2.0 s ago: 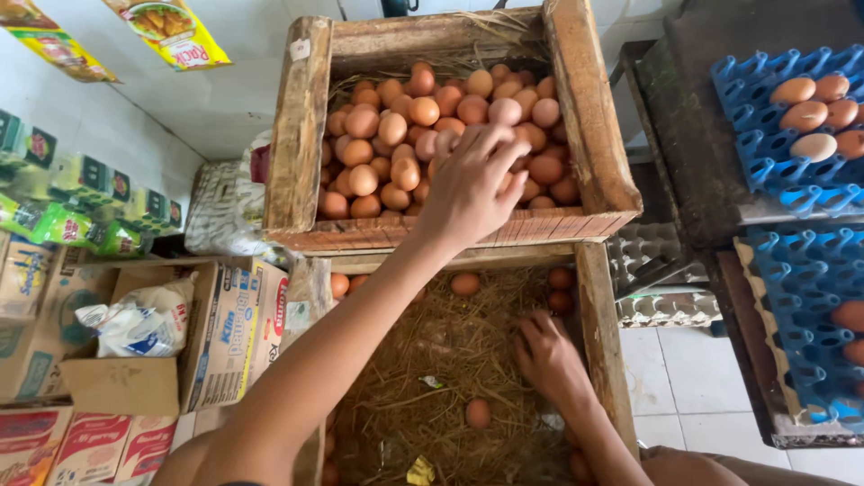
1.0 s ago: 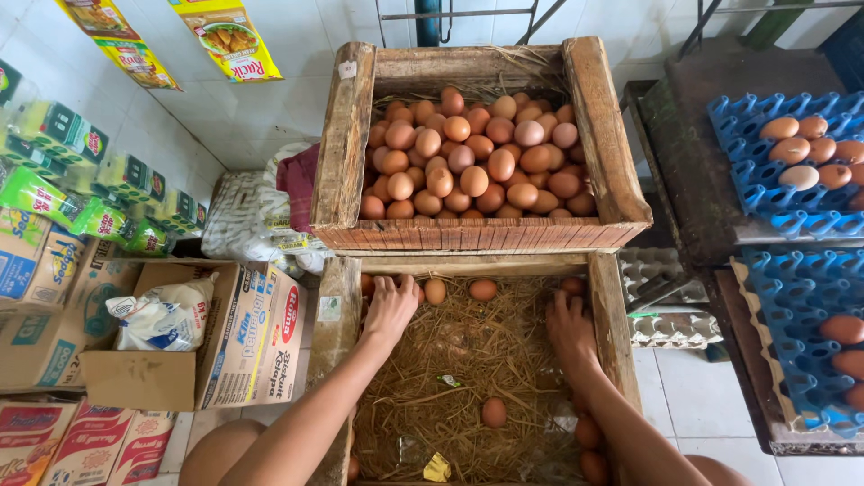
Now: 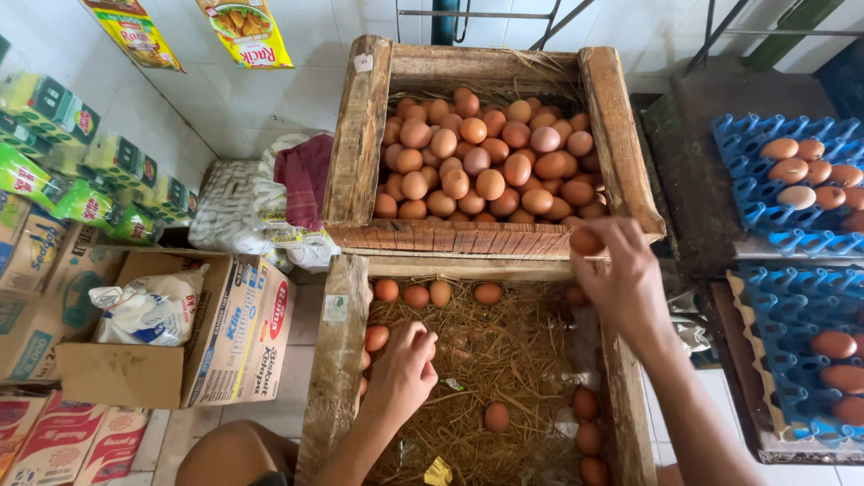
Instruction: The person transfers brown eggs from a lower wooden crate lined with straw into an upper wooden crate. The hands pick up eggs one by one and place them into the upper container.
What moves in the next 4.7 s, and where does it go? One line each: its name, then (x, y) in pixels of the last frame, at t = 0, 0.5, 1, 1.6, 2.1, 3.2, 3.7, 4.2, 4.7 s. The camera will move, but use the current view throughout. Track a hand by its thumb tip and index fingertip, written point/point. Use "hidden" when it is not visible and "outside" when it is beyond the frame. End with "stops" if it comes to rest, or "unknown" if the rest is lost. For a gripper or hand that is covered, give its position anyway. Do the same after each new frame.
reddish-brown egg: (586, 242) (588, 163) stops
brown egg: hidden hidden hidden (406, 221) hidden (392, 169) stops
left hand: (422, 363)/(427, 353) (426, 376)/(432, 360) (426, 377)/(435, 358) (398, 234)/(410, 213) (392, 183)/(399, 169) (383, 188)/(386, 164) (431, 240)/(445, 223) (391, 351)/(400, 326) (379, 346)/(386, 325)
right hand: (576, 252)/(584, 229) (586, 180)/(589, 152) (596, 182)/(574, 146) (576, 309)/(567, 294) (582, 333)/(573, 320) (589, 332)/(580, 318) (581, 333)/(573, 317) (515, 354)/(507, 337) (492, 314)/(479, 290)

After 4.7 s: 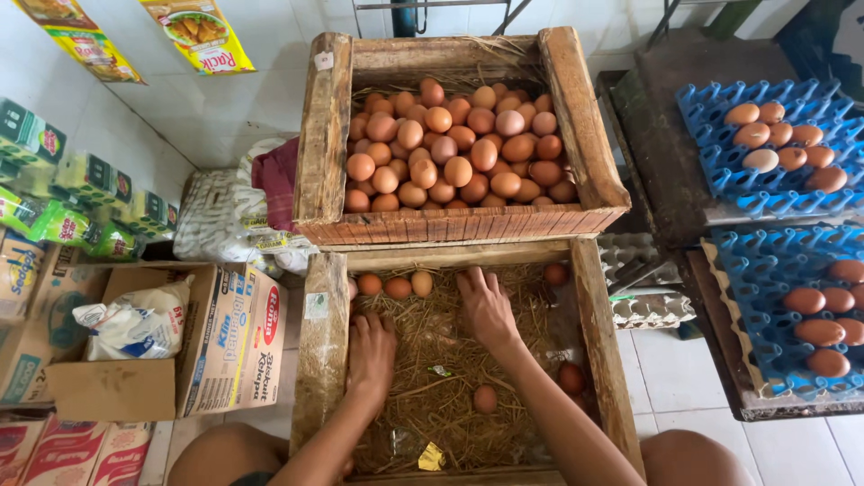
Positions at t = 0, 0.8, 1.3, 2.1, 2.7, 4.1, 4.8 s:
brown egg: hidden (411, 365) (417, 369) (415, 378) (415, 379) (408, 199) (407, 148)
brown egg: (473, 285) (479, 292) (535, 171) (546, 188) (536, 190) stops
left hand: (369, 343)/(374, 322) (413, 377)/(423, 356) (418, 382)/(428, 367) (418, 384)/(426, 366) (418, 385)/(427, 368) (406, 213)/(416, 193) (404, 166)/(408, 142)
right hand: (477, 302)/(462, 279) (475, 307)/(482, 283) (527, 186)/(534, 154) (541, 187)/(538, 186) (532, 183)/(527, 183) (522, 357)/(514, 341) (523, 354)/(513, 339)

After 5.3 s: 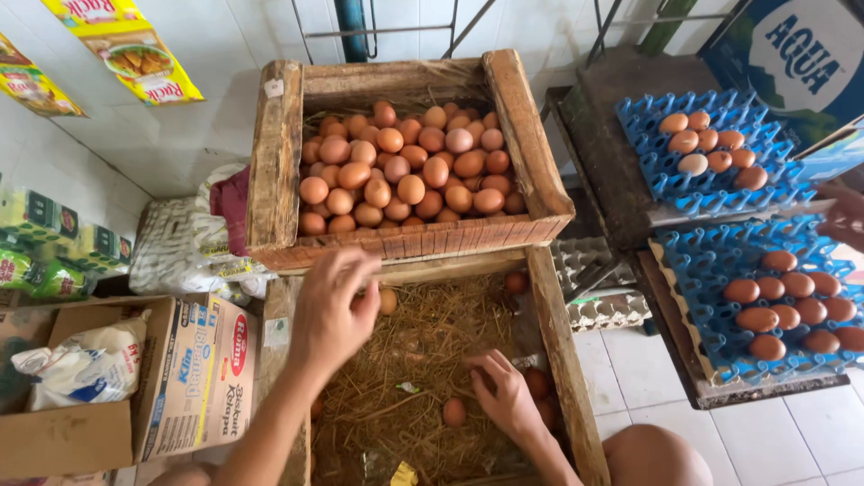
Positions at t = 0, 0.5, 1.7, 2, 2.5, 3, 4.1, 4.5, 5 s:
pinkish-brown egg: (454, 412) (453, 416) (454, 404) (465, 344) (459, 149) (444, 105) (451, 120) stops
reddish-brown egg: (362, 306) (362, 306) (385, 350) (391, 409) (396, 404) (390, 394) (397, 404) stops
left hand: (376, 282)/(375, 263) (385, 404)/(386, 390) (384, 361)/(382, 350) (398, 422)/(400, 406) (402, 420)/(397, 407) (396, 409)/(402, 388) (400, 420)/(408, 403) stops
right hand: (476, 375)/(465, 362) (455, 433)/(445, 406) (453, 419)/(449, 395) (461, 358)/(458, 332) (452, 160)/(455, 134) (437, 114)/(442, 97) (448, 123)/(439, 105) (442, 336)/(432, 323) (531, 387)/(520, 360)

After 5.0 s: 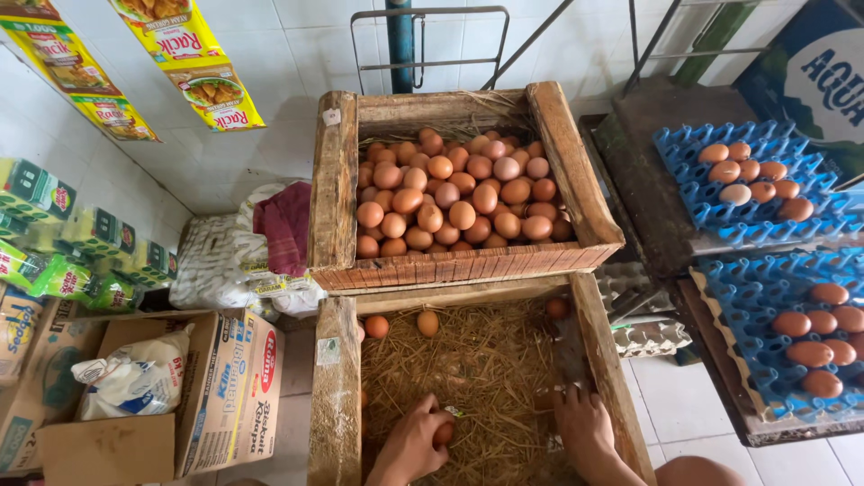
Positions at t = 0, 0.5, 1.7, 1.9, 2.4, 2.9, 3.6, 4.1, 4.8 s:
reddish-brown egg: (443, 432) (445, 405) (462, 130) (469, 136) hidden hidden (446, 130) stops
reddish-brown egg: hidden hidden (531, 378) (530, 374) (528, 372) (529, 373) (533, 367) (529, 367) (582, 314)
left hand: (444, 451)/(450, 431) (449, 424)/(455, 399) (456, 134)/(474, 132) (464, 144)/(478, 143) (464, 142)/(467, 134) (470, 141)/(465, 128) (476, 195)/(481, 185) (434, 398)/(437, 392) (438, 399)/(443, 389)
right hand: (568, 415)/(556, 388) (568, 413)/(560, 394) (522, 389)/(520, 372) (526, 373)/(522, 369) (526, 373)/(519, 370) (521, 370)/(520, 368) (532, 383)/(525, 358) (522, 379)/(521, 355) (569, 322)/(630, 277)

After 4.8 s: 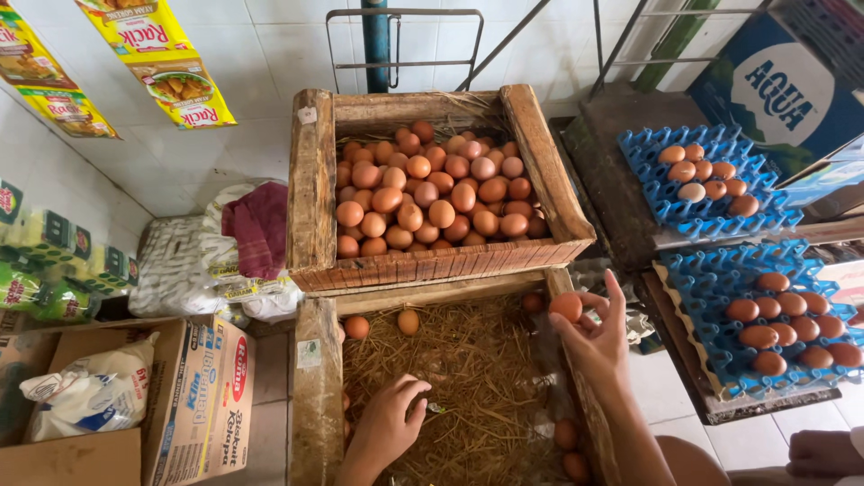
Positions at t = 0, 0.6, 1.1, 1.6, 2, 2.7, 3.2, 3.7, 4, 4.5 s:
reddish-brown egg: (566, 308) (525, 216) (491, 185) (488, 184) stops
brown egg: (567, 433) (567, 433) (567, 433) (567, 433) (567, 433) hidden hidden (522, 343) (516, 225) (506, 198)
left hand: (426, 398)/(430, 388) (429, 400)/(433, 393) (427, 397)/(431, 390) (426, 396)/(429, 389) (425, 399)/(429, 393) (417, 407)/(419, 403) (419, 407)/(422, 398) (420, 409)/(421, 407) (422, 409)/(422, 404) (421, 407)/(424, 397)
right hand: (555, 316)/(609, 272) (510, 229)/(522, 201) (486, 203)/(481, 173) (493, 199)/(478, 165) (512, 232)/(508, 207) (558, 430)/(547, 421) (560, 422)/(554, 411) (517, 362)/(516, 329) (507, 240)/(516, 211) (498, 207)/(506, 185)

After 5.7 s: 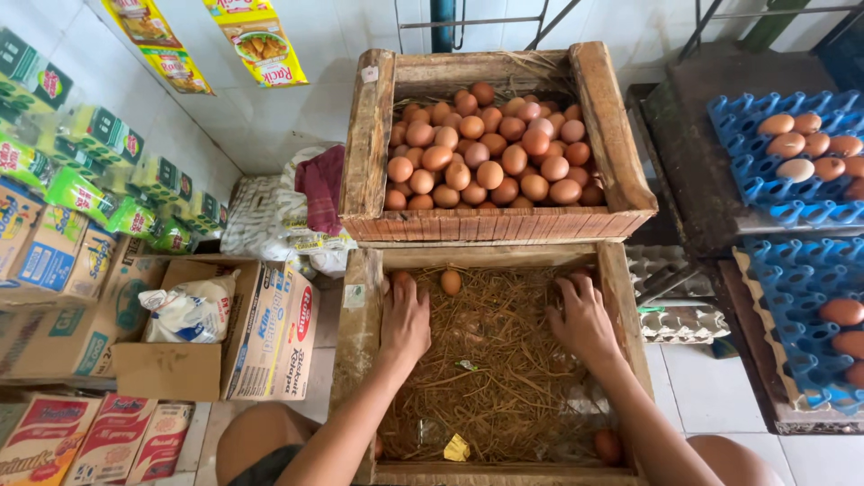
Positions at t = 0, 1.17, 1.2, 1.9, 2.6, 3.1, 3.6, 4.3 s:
brown egg: (401, 278) hidden hidden (448, 190) (447, 192) (447, 194) (436, 198) (436, 198)
left hand: (420, 322)/(420, 292) (432, 297)/(439, 287) (435, 295)/(442, 283) (454, 202)/(441, 184) (456, 200)/(446, 194) (450, 195)/(438, 190) (452, 253)/(443, 255) (402, 378)/(407, 335)
right hand: (552, 313)/(560, 283) (555, 306)/(559, 282) (552, 310)/(556, 282) (509, 194)/(532, 176) (496, 197)/(523, 183) (540, 240)/(545, 216) (566, 430)/(567, 418) (592, 432)/(586, 423)

